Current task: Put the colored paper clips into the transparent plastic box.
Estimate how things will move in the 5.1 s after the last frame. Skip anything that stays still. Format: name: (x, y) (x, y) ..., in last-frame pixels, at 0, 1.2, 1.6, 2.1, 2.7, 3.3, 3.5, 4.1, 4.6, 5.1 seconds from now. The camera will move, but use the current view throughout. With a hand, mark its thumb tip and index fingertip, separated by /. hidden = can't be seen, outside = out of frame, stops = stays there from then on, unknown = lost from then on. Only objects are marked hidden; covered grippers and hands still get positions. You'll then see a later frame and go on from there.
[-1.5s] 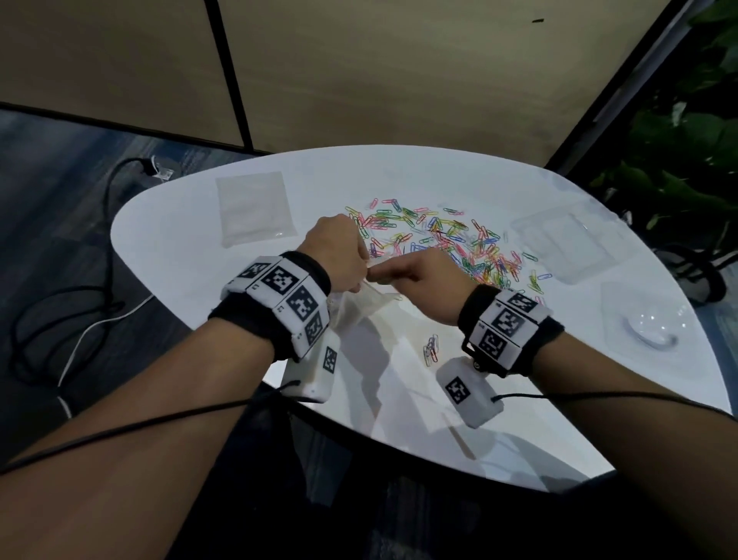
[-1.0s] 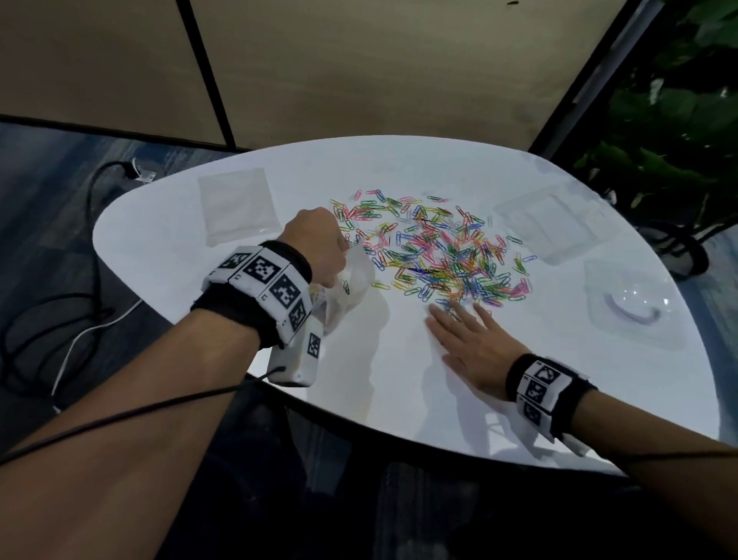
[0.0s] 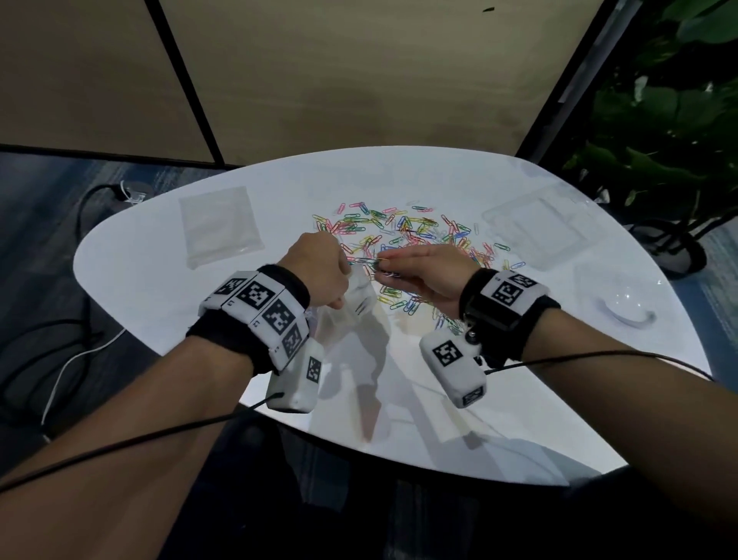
small clear plastic bag: (348, 307) (342, 304) (339, 305) (342, 321) (341, 322) (345, 304) (346, 305) (348, 309) (342, 313) (348, 300)
right hand: (385, 266)/(380, 260) (443, 333)/(446, 297) (446, 295)/(448, 294) (367, 294)/(367, 291) (368, 302)/(356, 298) (435, 347)/(437, 304) (416, 315)/(419, 274) (432, 287)/(435, 281) (358, 286)/(359, 278) (393, 262)/(375, 261)

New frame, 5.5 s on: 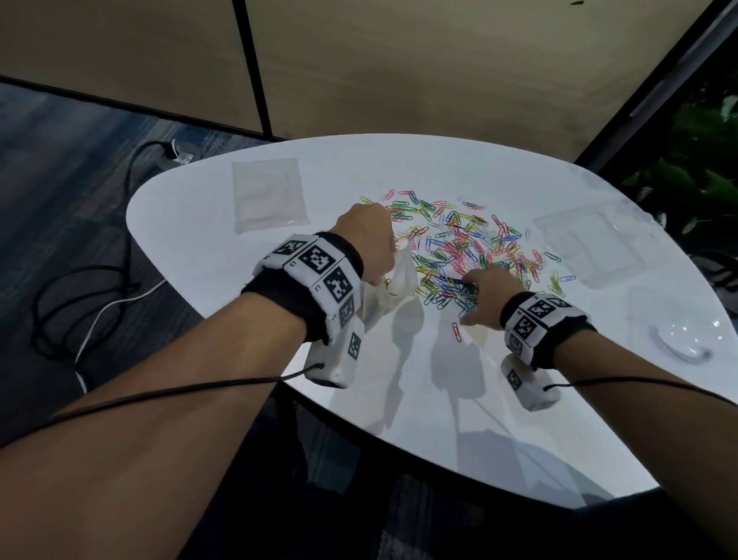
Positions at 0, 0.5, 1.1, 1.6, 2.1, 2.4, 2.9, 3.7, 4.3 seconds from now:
small clear plastic bag: (390, 286) (391, 288) (383, 296) (375, 294) (360, 292) (352, 292) (352, 295) (348, 303) (340, 292)
left hand: (376, 267)/(387, 263) (379, 267)/(390, 260) (383, 266)/(395, 260) (375, 250)/(390, 253) (349, 251)/(364, 255) (333, 252)/(350, 259) (337, 258)/(354, 259) (348, 257)/(368, 261) (321, 265)/(338, 259)
right hand: (459, 321)/(466, 280) (477, 286)/(475, 293) (415, 274)/(408, 269) (418, 275)/(399, 268) (450, 336)/(465, 300) (421, 302)/(419, 266) (426, 289)/(422, 290) (367, 274)/(361, 264) (414, 316)/(439, 258)

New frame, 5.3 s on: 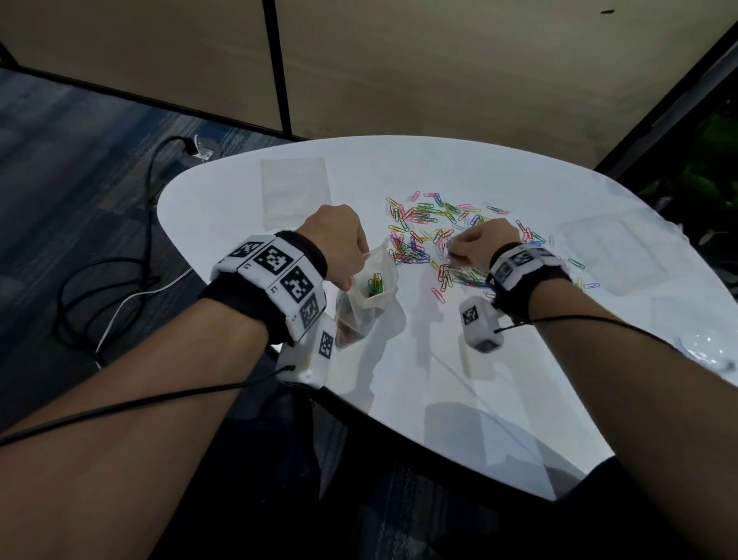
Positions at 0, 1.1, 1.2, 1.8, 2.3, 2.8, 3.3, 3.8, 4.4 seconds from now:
small clear plastic bag: (368, 296) (338, 281) (341, 279) (346, 276) (339, 288) (336, 271) (345, 275) (362, 268) (369, 282)
left hand: (349, 266)/(366, 260) (315, 252)/(328, 245) (320, 253)/(333, 247) (330, 253)/(344, 245) (331, 242)/(350, 248) (312, 243)/(325, 240) (330, 250)/(342, 246) (348, 248)/(358, 246) (367, 234)/(386, 243)
right hand: (448, 246)/(452, 252) (404, 259)/(390, 251) (409, 258)/(402, 259) (425, 202)/(417, 203) (350, 259)/(342, 267) (382, 289)/(367, 262) (437, 260)/(430, 263) (409, 205)/(404, 209) (390, 253)/(383, 268)

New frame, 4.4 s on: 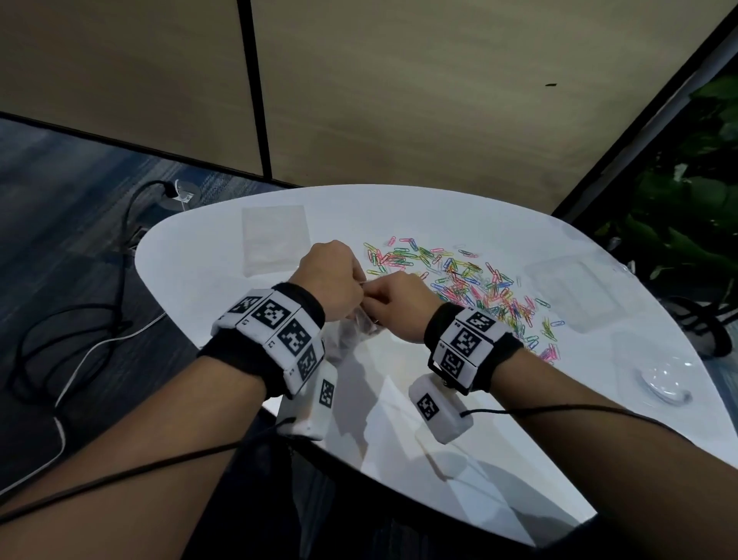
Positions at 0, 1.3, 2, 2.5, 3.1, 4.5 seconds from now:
small clear plastic bag: (349, 330) (354, 321) (360, 333) (365, 323) (373, 323) (429, 327)
left hand: (347, 284)/(365, 293) (343, 288)/(353, 290) (365, 291)/(379, 293) (354, 283)/(363, 289) (370, 288)/(381, 292) (427, 290)/(437, 296)
right hand: (369, 301)/(363, 315) (456, 313)/(451, 310) (390, 311)/(385, 304) (409, 345)/(394, 327) (459, 324)/(451, 318) (475, 298)/(455, 298)

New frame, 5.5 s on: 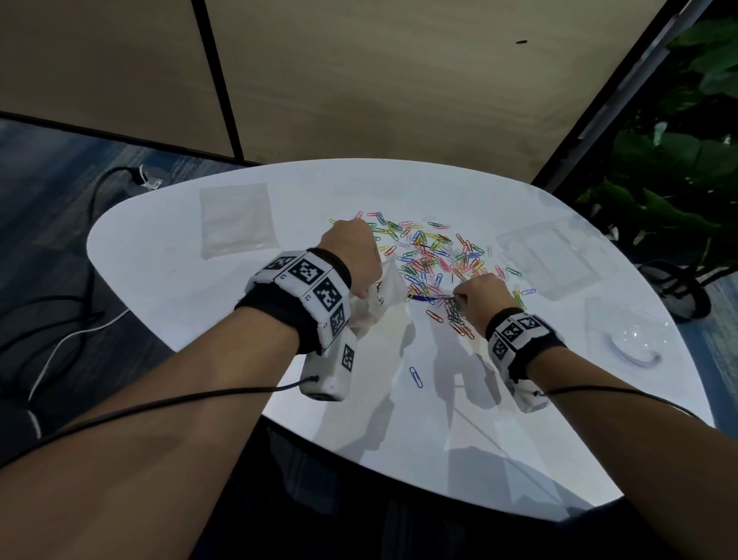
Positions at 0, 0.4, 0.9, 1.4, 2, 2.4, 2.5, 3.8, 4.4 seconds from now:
small clear plastic bag: (378, 298) (383, 299) (372, 300) (378, 303) (392, 304) (407, 306) stops
left hand: (366, 270)/(371, 266) (378, 264)/(381, 267) (364, 268)/(371, 273) (372, 268)/(376, 271) (387, 268)/(401, 275) (407, 266)/(414, 276) (413, 264)/(420, 272) (400, 265)/(411, 267) (407, 274)/(416, 274)
right hand: (470, 295)/(466, 310) (440, 253)/(431, 253) (416, 336)/(399, 335) (436, 351)/(435, 306) (489, 299)/(480, 300) (446, 254)/(441, 252) (426, 272)/(423, 268) (477, 318)/(471, 294) (493, 269)/(484, 262)

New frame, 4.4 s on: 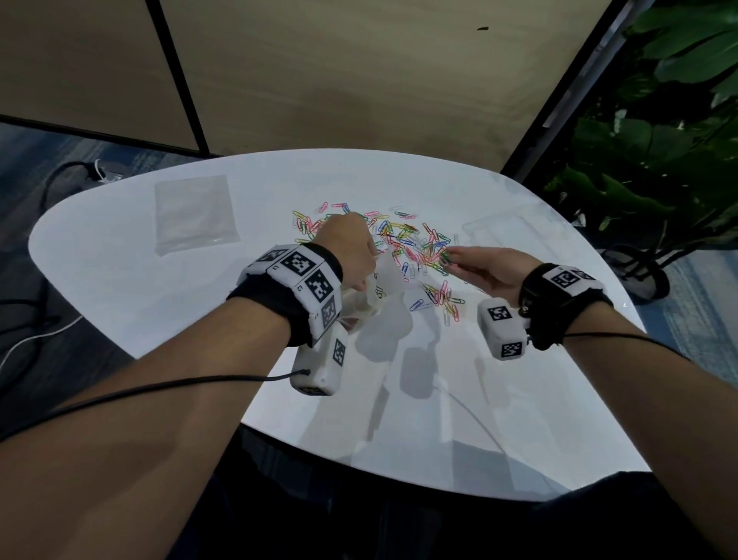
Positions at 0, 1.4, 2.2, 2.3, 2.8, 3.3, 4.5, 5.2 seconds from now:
small clear plastic bag: (369, 296) (345, 292) (353, 291) (356, 290) (344, 289) (341, 291) (337, 299) (330, 287)
left hand: (365, 263)/(375, 263) (325, 251)/(342, 252) (346, 252)/(361, 256) (347, 250)/(363, 255) (340, 246)/(352, 252) (329, 244)/(345, 248) (338, 250)/(348, 254) (316, 244)/(333, 243)
right hand: (454, 256)/(445, 250) (408, 272)/(418, 268) (412, 222)/(409, 224) (384, 235)/(381, 236) (452, 268)/(463, 257) (443, 265)/(443, 269) (355, 263)/(353, 265) (444, 271)/(452, 261)

